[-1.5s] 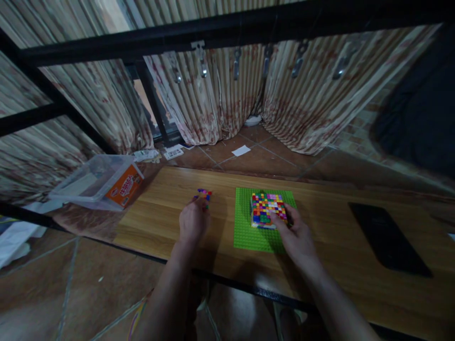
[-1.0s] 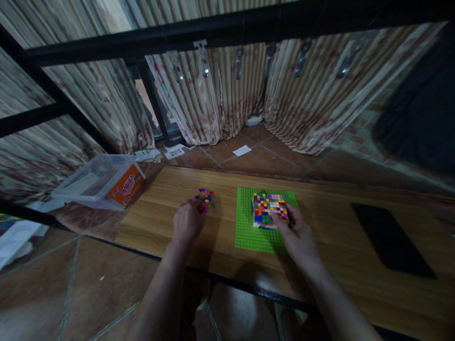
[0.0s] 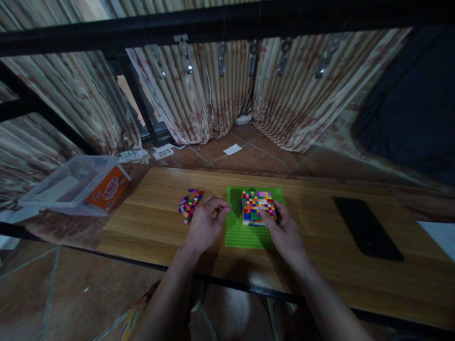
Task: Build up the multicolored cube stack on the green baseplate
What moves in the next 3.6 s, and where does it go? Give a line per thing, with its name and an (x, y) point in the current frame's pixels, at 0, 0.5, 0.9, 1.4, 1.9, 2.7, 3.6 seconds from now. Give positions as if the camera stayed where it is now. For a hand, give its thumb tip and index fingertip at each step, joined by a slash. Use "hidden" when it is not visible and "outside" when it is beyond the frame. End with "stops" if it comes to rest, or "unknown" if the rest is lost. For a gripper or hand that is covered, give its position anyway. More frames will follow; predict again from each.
small green brick: (204, 205) (204, 205) (204, 205) (204, 205) (204, 205) hidden (243, 219)
left hand: (227, 208)/(230, 210) (248, 213)/(251, 216) (248, 218)/(253, 217) (246, 216)/(251, 215) (247, 216)/(250, 217) (202, 207)/(207, 203) (243, 221)/(245, 219)
right hand: (263, 210)/(270, 201) (262, 210)/(269, 200) (257, 212)/(270, 199) (253, 211)/(270, 197) (253, 212)/(270, 199) (260, 207)/(273, 200) (265, 204)/(270, 200)

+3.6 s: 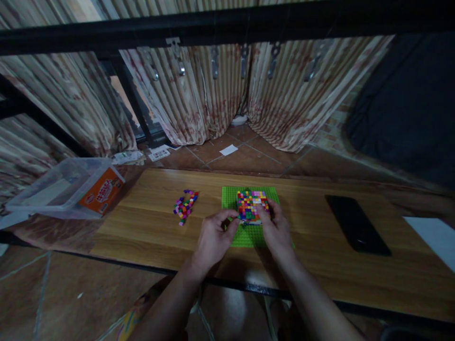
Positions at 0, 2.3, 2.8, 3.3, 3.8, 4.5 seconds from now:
left hand: (238, 221)/(240, 219) (241, 220)/(246, 217) (198, 208)/(206, 201) (188, 213)/(191, 212) (203, 209)/(206, 210) (235, 216)/(239, 208)
right hand: (259, 204)/(264, 200) (248, 215)/(263, 198) (260, 207)/(265, 201) stops

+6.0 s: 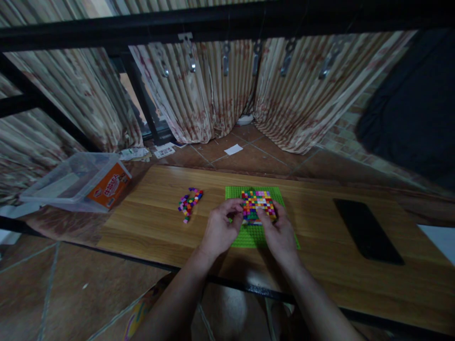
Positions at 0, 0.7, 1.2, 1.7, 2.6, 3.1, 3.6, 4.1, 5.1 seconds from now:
left hand: (241, 214)/(246, 203) (244, 215)/(245, 206) (240, 208)/(240, 205) (189, 219)/(188, 218) (225, 214)/(222, 215) (243, 216)/(249, 217) (246, 220)/(247, 205) (245, 218)/(245, 203) (245, 217)/(244, 202)
right hand: (261, 208)/(269, 200) (252, 212)/(271, 199) (255, 211)/(271, 199) (257, 211)/(272, 200) (256, 210)/(269, 199) (256, 210)/(269, 198) (256, 211)/(269, 198) (255, 211)/(269, 199) (249, 211)/(272, 197)

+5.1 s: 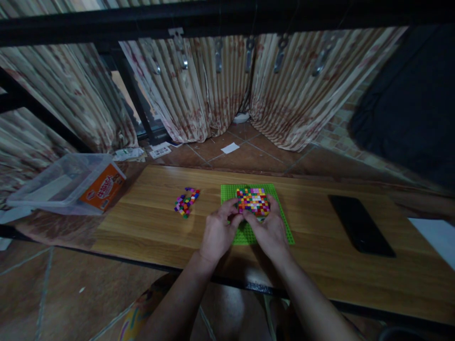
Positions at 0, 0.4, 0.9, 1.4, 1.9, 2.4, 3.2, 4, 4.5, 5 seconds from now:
left hand: (242, 215)/(241, 201) (239, 217)/(242, 201) (245, 221)/(242, 202) (239, 191)/(241, 186) (236, 198)/(240, 195) (229, 186)/(237, 190) (233, 191)/(240, 194) (194, 199)/(199, 194) (195, 195)/(196, 195) (206, 183)/(208, 189)
right hand: (246, 209)/(268, 195) (244, 210)/(270, 194) (248, 209)/(266, 196) (258, 188)/(257, 184) (252, 196)/(250, 192) (266, 188)/(253, 189) (255, 191)/(247, 191) (260, 191)/(257, 192) (260, 190)/(257, 191) (262, 188)/(259, 184)

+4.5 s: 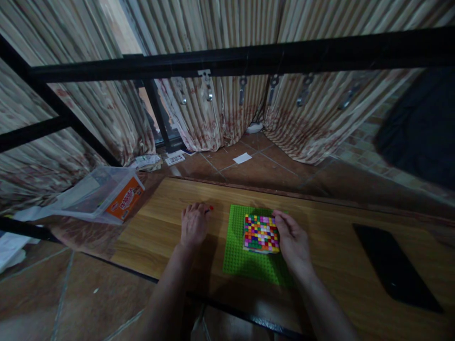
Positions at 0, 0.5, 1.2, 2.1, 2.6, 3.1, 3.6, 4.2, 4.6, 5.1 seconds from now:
small blue brick: hidden hidden (252, 225) (255, 229) hidden hidden hidden (247, 215) stops
handful of small bricks: hidden (218, 210) hidden hidden (232, 224) hidden hidden hidden hidden hidden
left hand: (209, 212)/(209, 212) (222, 204)/(222, 209) (252, 215)/(252, 215) (256, 222)/(255, 220) (232, 208)/(235, 217) (243, 216)/(243, 220) (247, 220)/(246, 213) (247, 221)/(251, 214) stops
right hand: (277, 216)/(272, 213) (280, 215)/(276, 209) (252, 231)/(248, 223) (255, 233)/(248, 225) (274, 221)/(267, 219) (260, 217)/(256, 215) (258, 214)/(255, 212) (253, 213)/(249, 214) stops

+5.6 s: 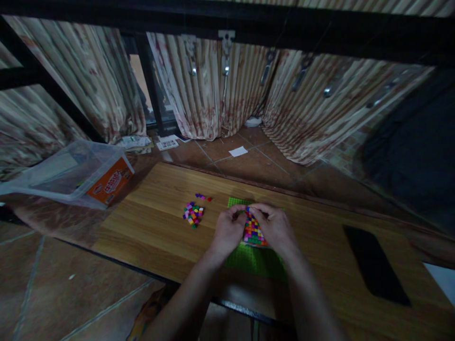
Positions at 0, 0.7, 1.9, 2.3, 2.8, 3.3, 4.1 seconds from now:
left hand: (247, 215)/(251, 209) (240, 206)/(241, 204) (230, 204)/(232, 205) (243, 211)/(245, 207) (248, 214)/(250, 208) (248, 215)/(251, 208) (229, 198)/(237, 202)
right hand: (251, 208)/(245, 211) (258, 206)/(251, 201) (263, 211)/(261, 208) (260, 213)/(255, 211) (254, 211)/(252, 208) (252, 211)/(251, 209) (261, 209)/(260, 202)

